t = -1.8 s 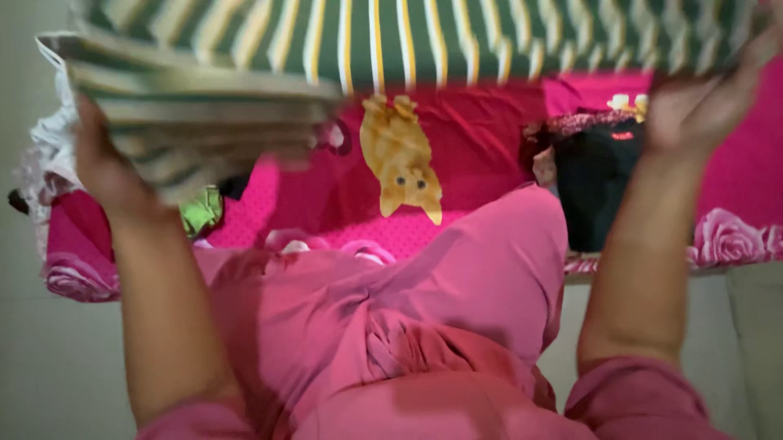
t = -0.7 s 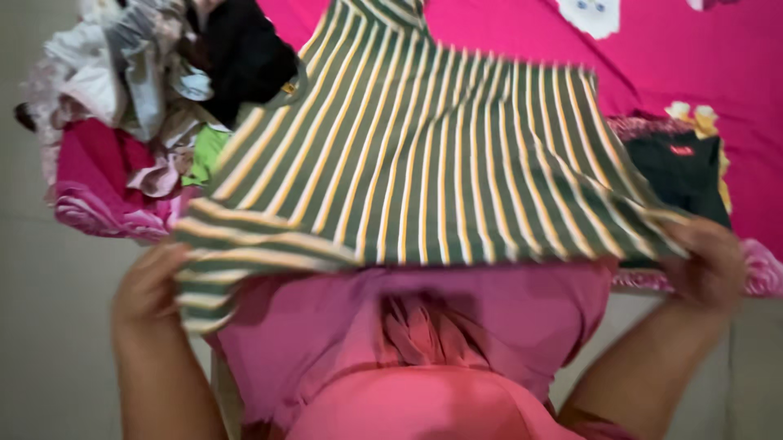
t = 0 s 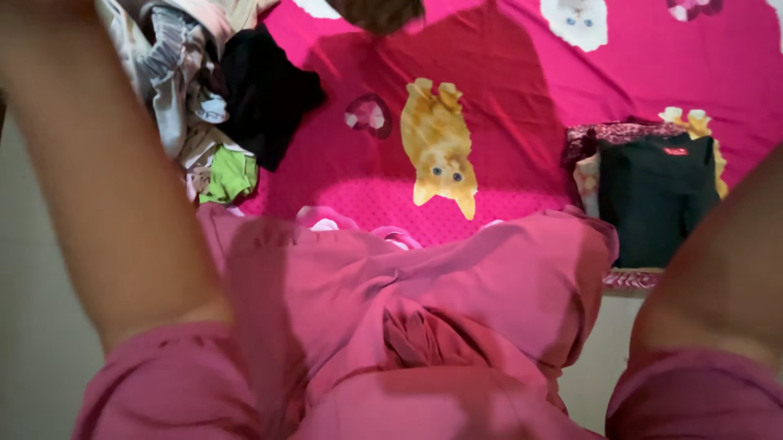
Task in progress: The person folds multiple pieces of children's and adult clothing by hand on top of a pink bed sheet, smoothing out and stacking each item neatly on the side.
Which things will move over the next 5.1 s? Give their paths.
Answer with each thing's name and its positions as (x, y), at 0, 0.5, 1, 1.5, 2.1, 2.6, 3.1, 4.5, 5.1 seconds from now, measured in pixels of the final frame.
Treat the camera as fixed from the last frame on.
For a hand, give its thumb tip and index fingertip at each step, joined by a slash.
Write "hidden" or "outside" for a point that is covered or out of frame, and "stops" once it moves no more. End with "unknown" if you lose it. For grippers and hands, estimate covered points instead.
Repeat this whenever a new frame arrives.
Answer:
green striped T-shirt: (377, 12) (406, 118) (412, 141) (414, 139) (414, 139) (414, 139) (430, 140) (466, 93) (530, 80)
pile of mixed unfolded clothes: (208, 86) (208, 86) (208, 86) (155, 103) (163, 105) (199, 119) stops
left hand: (115, 5)/(140, 10) (225, 194)/(246, 190) (240, 216)/(228, 220) (250, 139)/(267, 100) (198, 171)/(220, 156) (278, 177)/(267, 159) (257, 236)/(250, 235) (482, 85)/(477, 86) unknown
right hand: (721, 45)/(712, 40) (574, 197)/(563, 191) (555, 207)/(565, 188) (428, 253)/(436, 198) (435, 255)/(443, 202) (404, 242)/(413, 190) (523, 200)/(528, 200) (505, 203)/(503, 196) (511, 197)/(508, 178)

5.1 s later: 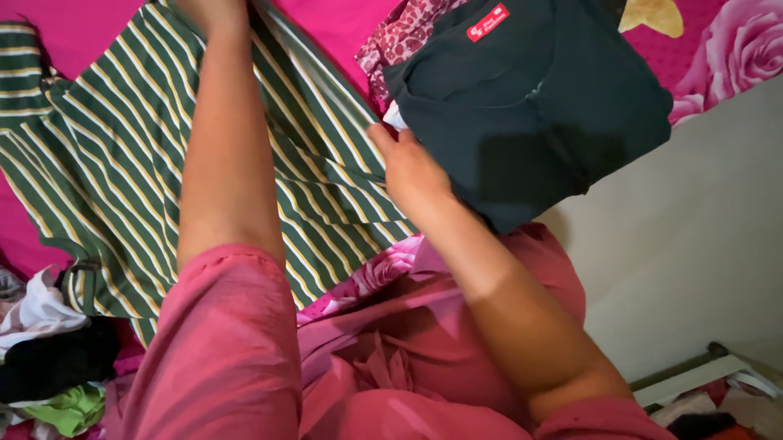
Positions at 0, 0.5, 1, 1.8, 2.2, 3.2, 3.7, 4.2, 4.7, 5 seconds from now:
green striped T-shirt: (165, 165) (231, 185) (214, 258) (205, 268) (201, 277) (233, 224) (150, 181) (155, 177) (166, 258) (185, 233)
right hand: (399, 166)/(380, 137) (352, 200)/(360, 171) (357, 206)/(365, 186) (356, 257)/(347, 261) (354, 249)/(354, 251) (410, 205)/(395, 199) (409, 198)/(403, 197) (395, 202)/(395, 192) (384, 225)/(390, 210) (432, 168)/(458, 132)

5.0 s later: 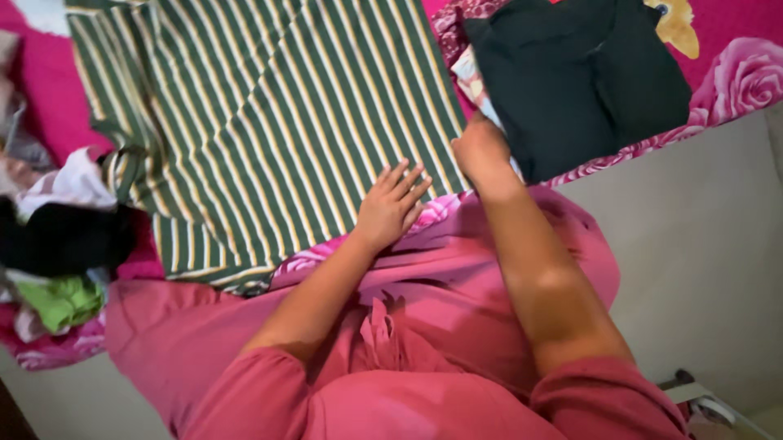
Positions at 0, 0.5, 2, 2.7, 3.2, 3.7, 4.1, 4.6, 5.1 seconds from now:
green striped T-shirt: (275, 122) (280, 120) (291, 113) (298, 114) (308, 117) (286, 141) (292, 128) (284, 115) (270, 132)
left hand: (426, 210)/(430, 177) (331, 239)/(323, 226) (125, 232)/(104, 200) (138, 206)/(127, 192) (155, 185)/(121, 173) (136, 160)/(110, 143) (177, 176)/(157, 142) (192, 240)/(149, 226) (226, 289)/(226, 282)
right hand: (456, 139)/(480, 112) (473, 137)/(478, 127) (483, 142)/(481, 130) (489, 154)/(511, 134) (493, 156)/(506, 142) (498, 150)/(505, 136) (499, 147)/(497, 144) (503, 140)/(511, 132) (477, 122)/(496, 107)

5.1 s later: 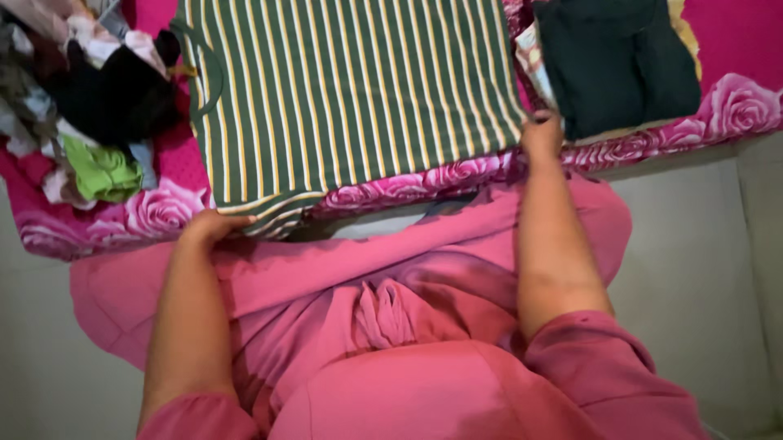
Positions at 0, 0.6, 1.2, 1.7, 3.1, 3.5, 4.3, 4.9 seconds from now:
green striped T-shirt: (349, 79) (358, 68) (353, 54) (352, 65) (351, 110) (351, 110) (356, 117) (363, 102)
left hand: (256, 220)/(252, 217) (177, 141)/(194, 145) (182, 109)/(190, 101) (227, 156)/(184, 150) (338, 189)/(304, 162) (268, 182)/(216, 160) (243, 122)/(217, 111) (453, 178)/(446, 175)
right hand: (519, 121)/(537, 113) (556, 92)/(543, 80) (533, 72)/(537, 62) (509, 99)/(548, 99) (413, 160)/(422, 123) (459, 141)/(493, 112) (542, 164)/(545, 165) (526, 153)/(535, 155)

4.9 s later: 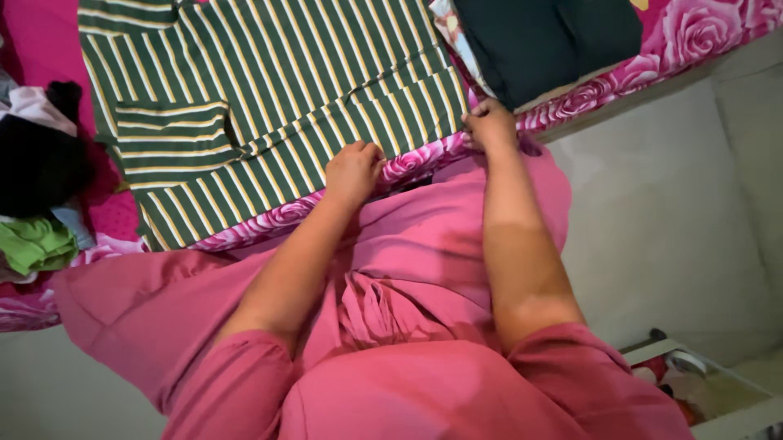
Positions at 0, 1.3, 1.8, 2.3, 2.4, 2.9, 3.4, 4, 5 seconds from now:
green striped T-shirt: (281, 98) (277, 96) (276, 101) (276, 101) (276, 101) (306, 101) (334, 106) (313, 103) (304, 105)
left hand: (384, 161)/(377, 159) (384, 166)/(380, 159) (364, 153)/(348, 121) (208, 202)/(174, 180) (174, 205)/(140, 187) (141, 166)/(126, 154) (169, 153)/(134, 139) (132, 159)/(131, 152) (206, 232)/(194, 216)
right hand: (463, 115)/(473, 115) (443, 75)/(451, 65) (382, 125)/(394, 82) (388, 126)/(411, 86) (385, 126)/(414, 87) (250, 193)/(247, 163) (247, 128)/(244, 93) (242, 133)/(239, 122) (273, 206)/(264, 200)

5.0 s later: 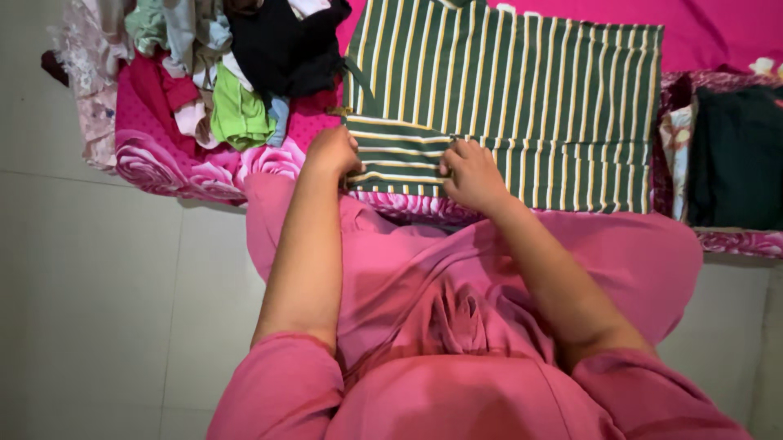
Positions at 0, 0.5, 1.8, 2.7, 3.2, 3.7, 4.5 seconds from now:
green striped T-shirt: (502, 110) (506, 106) (494, 101) (494, 101) (481, 109) (492, 91) (486, 113)
left hand: (354, 167)/(352, 148) (359, 128)/(339, 112) (405, 119)/(393, 101) (437, 46)/(426, 8) (417, 13)/outside (425, 14)/outside outside
right hand: (448, 178)/(446, 170) (448, 140)/(459, 142) (388, 182)/(396, 138) (552, 73)/(571, 42) (619, 81)/(627, 73) (636, 36)/(638, 35) (615, 62)/(625, 39)

